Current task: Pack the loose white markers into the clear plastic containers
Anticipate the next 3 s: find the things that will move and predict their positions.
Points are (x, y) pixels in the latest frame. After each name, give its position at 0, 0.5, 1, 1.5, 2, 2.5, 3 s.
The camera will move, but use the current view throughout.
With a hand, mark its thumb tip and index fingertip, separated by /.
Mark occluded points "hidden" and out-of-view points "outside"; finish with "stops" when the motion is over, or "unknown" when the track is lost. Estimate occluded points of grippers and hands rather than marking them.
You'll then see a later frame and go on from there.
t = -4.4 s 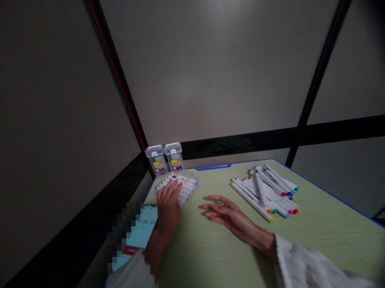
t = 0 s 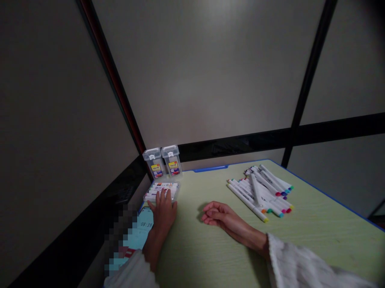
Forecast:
clear plastic container with hinged lid: (155, 164) (155, 164) (155, 164) (155, 164) (154, 165) (147, 158) (171, 172)
left hand: (172, 202)/(169, 190) (171, 192)/(165, 182) (161, 160)/(152, 149) (158, 151)/(151, 150) (157, 153)/(143, 151) (152, 149)/(131, 140) (176, 172)/(156, 169)
right hand: (206, 213)/(205, 212) (207, 214)/(206, 214) (206, 215)/(205, 214) (206, 213)/(205, 213) (207, 214)/(206, 213) (207, 215)/(207, 214) (211, 209)/(208, 204)

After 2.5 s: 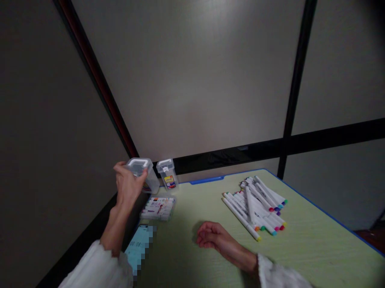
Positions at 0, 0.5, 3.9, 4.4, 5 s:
clear plastic container with hinged lid: (144, 175) (166, 189) (207, 212) (209, 215) (209, 223)
left hand: (147, 169)/(126, 162) (168, 194)/(149, 192) (205, 224)/(201, 207) (203, 220)/(199, 203) (204, 225)/(200, 207)
right hand: (200, 236)/(200, 235) (203, 230)/(201, 223) (212, 216)/(207, 212) (215, 215)/(216, 203) (212, 217)/(208, 205)

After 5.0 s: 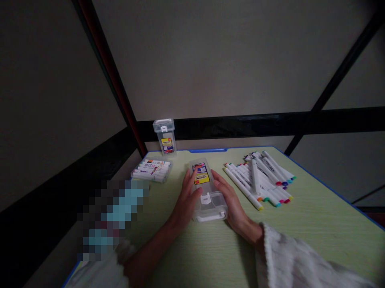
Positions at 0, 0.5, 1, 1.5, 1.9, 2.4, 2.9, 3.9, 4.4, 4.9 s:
left hand: (202, 188)/(199, 171) (213, 205)/(212, 195) (208, 199)/(212, 196) (202, 192)/(206, 199) (201, 185)/(203, 189) (199, 187)/(205, 183) (199, 185)/(206, 175) (200, 177)/(195, 163) (204, 186)/(203, 170) (198, 177)/(199, 170)
right hand: (214, 181)/(209, 170) (212, 187)/(206, 178) (210, 186)/(206, 183) (209, 187)/(204, 185) (208, 187)/(202, 184) (204, 195)/(202, 172) (207, 192)/(208, 170) (210, 202)/(207, 170) (212, 196)/(214, 168) (212, 223)/(209, 168)

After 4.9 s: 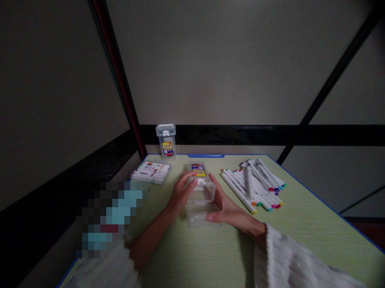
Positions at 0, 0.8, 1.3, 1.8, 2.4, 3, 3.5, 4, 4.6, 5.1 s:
clear plastic container with hinged lid: (201, 189) (199, 189) (199, 187) (198, 185) (198, 178) stops
white marker with yellow ends: (238, 193) (238, 193) (238, 193) (238, 193) (238, 193) (235, 191) (234, 192) (233, 193) (233, 179) (217, 191)
left hand: (198, 180)/(198, 173) (194, 176)/(195, 172) (190, 174)/(193, 170) (190, 174)/(192, 170) (200, 185)/(194, 171) (201, 189)/(193, 170) (197, 190)/(186, 174) (194, 188)/(178, 172) (190, 185)/(180, 172) (193, 184)/(184, 172)
right hand: (210, 222)/(208, 172) (208, 239)/(208, 174) (206, 241)/(210, 174) (204, 234)/(209, 175) (205, 218)/(209, 175) (234, 188)/(230, 185) (236, 191)/(232, 188) (237, 193)/(229, 187) (229, 183)/(228, 175) (215, 194)/(219, 196)

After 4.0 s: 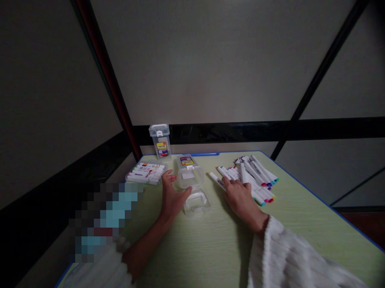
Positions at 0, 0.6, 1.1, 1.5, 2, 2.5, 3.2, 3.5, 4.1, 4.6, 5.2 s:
white marker with yellow ends: (227, 190) (225, 176) (209, 189) (208, 197) (201, 193) (199, 191) (202, 186) (206, 188) (212, 184) (212, 183) (211, 180)
left hand: (188, 187)/(172, 172) (184, 184)/(173, 172) (186, 183)/(177, 172) (188, 185)/(188, 185) (176, 178)/(180, 186) (171, 176)/(176, 182) (174, 176)/(178, 188) (177, 177)/(180, 193) (187, 183)/(193, 193) (196, 191)/(201, 183) (192, 187)/(193, 183)
right hand: (231, 190)/(224, 184) (222, 181)/(222, 173) (208, 192)/(213, 194) (203, 199)/(209, 200) (203, 198)/(210, 199) (203, 197)/(209, 199) (209, 188)/(212, 187) (211, 185)/(215, 185) (224, 173)/(227, 179) (229, 173)/(233, 178) (230, 170)/(229, 174)

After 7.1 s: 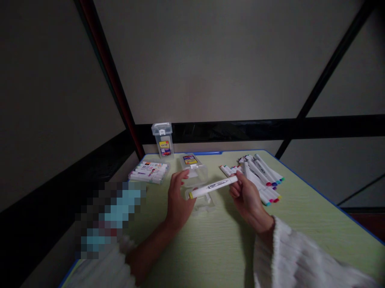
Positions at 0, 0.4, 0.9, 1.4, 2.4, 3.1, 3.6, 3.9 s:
white marker with yellow ends: (215, 186) (209, 206) (213, 220) (210, 215) (198, 197) (199, 193) (196, 190) (196, 188)
left hand: (192, 189)/(190, 172) (214, 209)/(218, 196) (215, 209)/(224, 199) (210, 204)/(218, 197) (194, 193)/(198, 185) (191, 192)/(197, 181) (192, 195)/(200, 184) (193, 197)/(201, 186)
right hand: (235, 170)/(238, 180) (223, 174)/(220, 182) (211, 185)/(206, 185) (208, 187)/(203, 178) (204, 221)/(197, 204) (206, 208)/(199, 202) (204, 205)/(197, 198) (204, 204)/(198, 197)

